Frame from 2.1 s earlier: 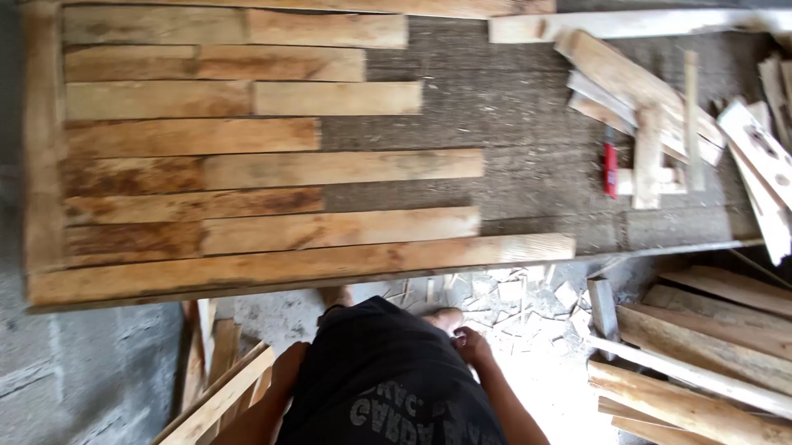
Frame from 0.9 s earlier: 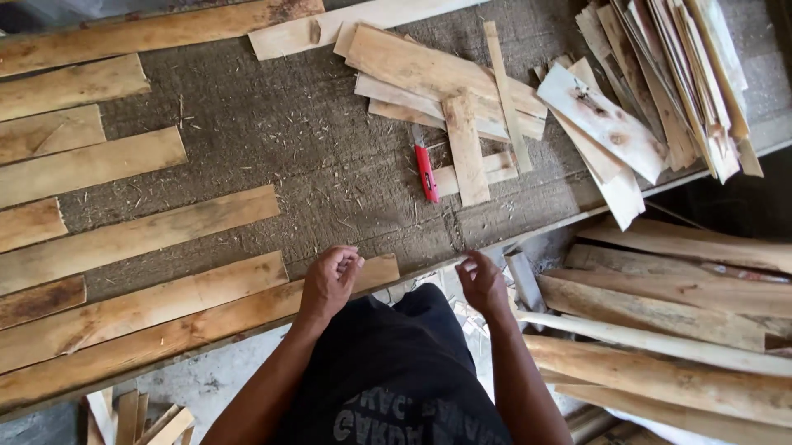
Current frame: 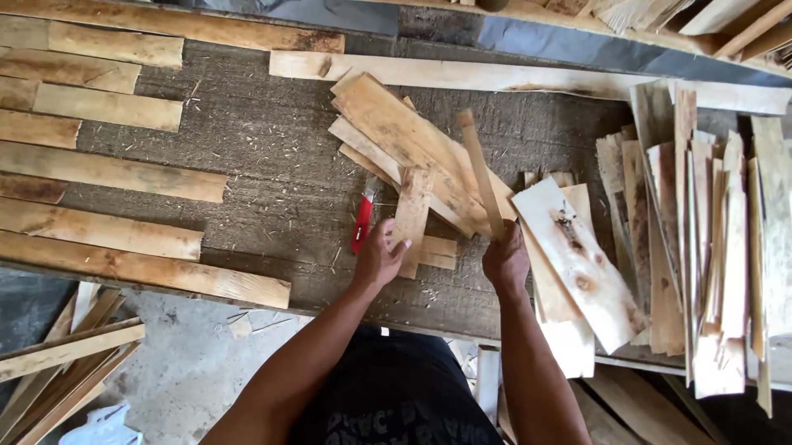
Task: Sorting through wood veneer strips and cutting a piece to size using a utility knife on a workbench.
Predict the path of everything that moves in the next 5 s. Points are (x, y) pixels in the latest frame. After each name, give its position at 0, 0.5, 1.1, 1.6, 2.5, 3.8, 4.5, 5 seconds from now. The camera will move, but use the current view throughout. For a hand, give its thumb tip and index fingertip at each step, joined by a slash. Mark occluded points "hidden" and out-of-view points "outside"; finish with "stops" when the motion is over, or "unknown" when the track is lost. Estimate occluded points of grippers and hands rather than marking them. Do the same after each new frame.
red utility knife: (363, 222) (363, 222) (363, 222) (363, 222) (363, 222) (363, 222) (327, 218) (332, 219)
narrow thin veneer strip: (480, 173) (396, 219) (395, 217) (395, 217) (395, 217) (386, 218) (349, 222) (358, 238)
long pale veneer strip: (532, 79) (532, 79) (532, 79) (481, 82) (530, 92) (525, 70) stops
short stained veneer piece: (412, 220) (412, 220) (412, 220) (412, 220) (412, 220) (412, 220) (412, 220) (369, 228)
left hand: (408, 243)/(392, 221) (303, 163)/(292, 160) (307, 152)/(289, 145) (307, 153)/(287, 150) (304, 153)/(285, 149) (301, 149)/(285, 144) (332, 241)/(316, 232) (332, 236)/(322, 240)
right hand: (494, 242)/(503, 224) (452, 246)/(449, 225) (427, 96)/(422, 57) (433, 91)/(422, 55) (493, 96)/(487, 66) (389, 244)/(394, 213) (374, 245)/(379, 232) (356, 261)/(383, 224)

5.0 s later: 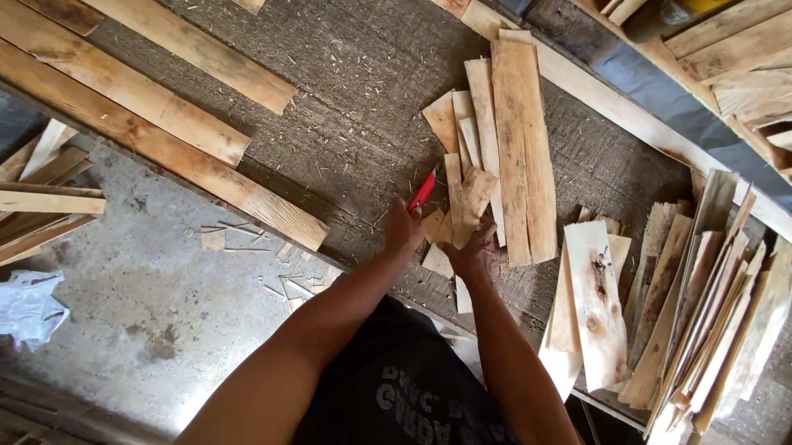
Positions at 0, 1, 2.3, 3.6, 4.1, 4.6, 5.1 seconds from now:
red utility knife: (423, 190) (445, 185) (449, 192) (445, 192) (440, 192) stops
narrow thin veneer strip: (458, 222) (639, 206) (673, 230) (600, 274) stops
short stained veneer piece: (465, 216) (642, 220) (655, 235) (664, 244) (461, 181) (399, 171) (416, 182)
small pale veneer offcut: (434, 226) (600, 228) hidden hidden (642, 278) stops
large wide split veneer sheet: (523, 152) (523, 152) (523, 152) (523, 152) (523, 152) (522, 143) (490, 124)
left hand: (420, 208)/(407, 207) (447, 204)/(446, 202) (438, 219)/(430, 218) (439, 216)/(428, 214) (468, 206)/(456, 211) (400, 183)/(391, 174) (426, 199)/(424, 185)
right hand: (438, 242)/(482, 218) (609, 237)/(645, 237) (628, 260)/(644, 263) (668, 268)/(676, 272) (485, 222)/(483, 220) (512, 234)/(570, 214) (509, 240)/(506, 245)

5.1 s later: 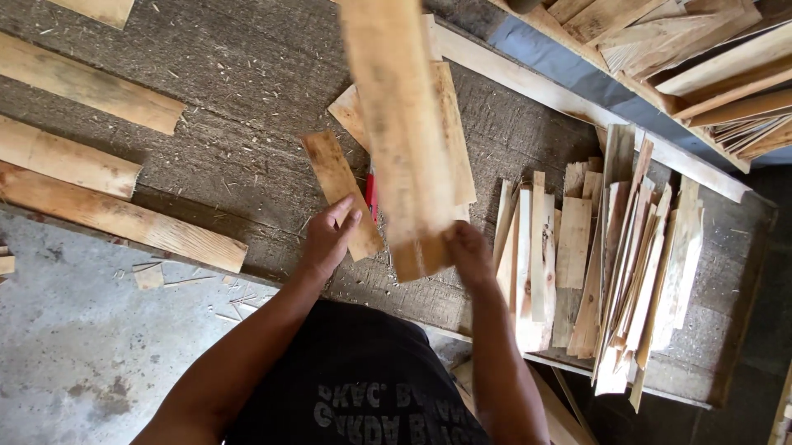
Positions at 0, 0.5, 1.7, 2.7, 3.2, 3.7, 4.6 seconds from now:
large wide split veneer sheet: (402, 124) (261, 161) (348, 158) (292, 164) (297, 175) (296, 172) (310, 174)
medium rectangular veneer piece: (455, 133) (432, 132) (314, 176) (261, 187) (264, 195) (267, 193) (279, 191)
bunch of pale veneer strips: (353, 114) (353, 114) (403, 123) (381, 121) (380, 122) (384, 117) (542, 159)
left hand: (353, 209)/(351, 195) (296, 219)/(296, 212) (320, 198)/(327, 216) (280, 216)/(286, 214) (281, 221)/(288, 219) (285, 220)/(289, 217) (292, 219)/(292, 212)
right hand: (445, 232)/(443, 238) (425, 194)/(464, 160) (410, 181)/(445, 150) (389, 166)/(428, 142) (388, 168)/(426, 146) (389, 166)/(423, 149) (543, 220)/(563, 211)

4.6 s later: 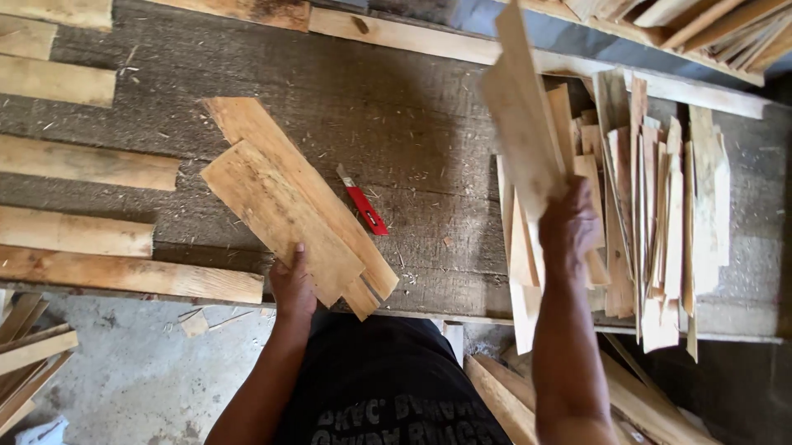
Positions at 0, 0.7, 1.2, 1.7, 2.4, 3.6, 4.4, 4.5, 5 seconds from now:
red utility knife: (364, 205) (364, 205) (352, 198) (392, 193) (494, 216) (398, 194) (417, 191) (441, 198) (508, 256)
short stained veneer piece: hidden hidden hidden hidden (405, 174) (373, 199) (389, 200) (410, 198) (473, 245)
large wide split veneer sheet: (309, 198) (319, 192) (237, 171) (314, 173) (453, 189) (499, 180) stops
medium rectangular veneer piece: (281, 221) (290, 217) (213, 210) (283, 202) (383, 198) (325, 174) (326, 175) (327, 171) (376, 133)
bunch of pale veneer strips: (535, 136) (558, 196) stops
left hand: (300, 245)/(300, 237) (304, 244)/(304, 236) (243, 244)/(239, 233) (291, 236)/(292, 228) (385, 214)/(386, 217) (321, 211)/(294, 187) (328, 210)/(291, 186) (308, 200)/(295, 184) (345, 160)/(346, 155)
right hand: (548, 197)/(566, 185) (513, 220)/(513, 207) (351, 217)/(370, 183) (383, 207)/(388, 202) (470, 229)/(476, 219) (380, 215)/(400, 206) (393, 206)/(409, 201) (415, 209)/(430, 206) (481, 255)/(487, 255)

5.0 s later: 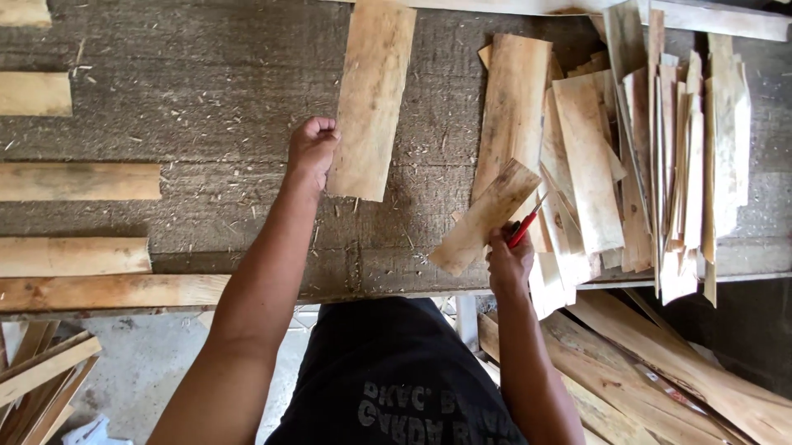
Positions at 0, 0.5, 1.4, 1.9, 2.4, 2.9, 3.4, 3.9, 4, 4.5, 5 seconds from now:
red utility knife: (523, 226) (550, 237) (565, 250) (547, 229) (492, 166) (444, 124) (441, 123) (438, 121) (439, 121) (448, 148) (432, 183)
short stained veneer piece: (485, 218) (513, 221) (529, 229) (511, 210) (455, 169) (416, 137) stops
medium rectangular veneer piece: (371, 99) (425, 139) (390, 213) (405, 140) (416, 141) (422, 178) (419, 175) (419, 174) (419, 174) (421, 173) (424, 156)
left hand: (339, 134)/(339, 128) (365, 116)/(374, 122) (385, 189)/(391, 190) (382, 167)/(377, 162) (384, 162)/(384, 158) (393, 133)/(389, 123) (396, 131)/(390, 120) (395, 132)/(389, 120) (395, 132)/(390, 121) (392, 135)/(391, 123) (399, 135)/(393, 131)
right hand: (494, 229)/(501, 227) (521, 234)/(526, 231) (537, 241)/(544, 239) (517, 224)/(521, 218) (467, 177)/(471, 172) (426, 138)/(432, 132) (423, 137)/(428, 132) (423, 135)/(429, 130) (423, 136)/(429, 131) (436, 157)/(439, 155) (416, 202)/(432, 188)

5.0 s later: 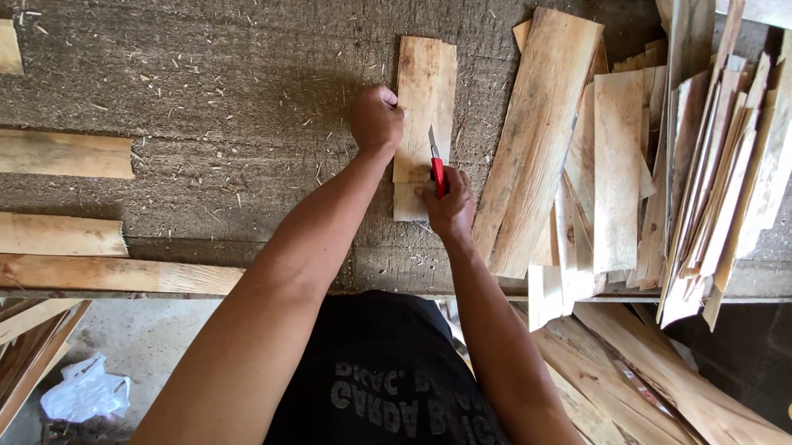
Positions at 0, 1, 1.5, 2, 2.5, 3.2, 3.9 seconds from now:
left hand: (403, 109)/(397, 105) (400, 127)/(395, 108) (400, 134)/(394, 109) (399, 133)/(396, 111) (398, 138)/(396, 110) (393, 135)/(395, 118) (400, 155)/(392, 134)
right hand: (416, 191)/(435, 176) (425, 181)/(436, 170) (424, 179)/(436, 167) (424, 179)/(435, 162) stops

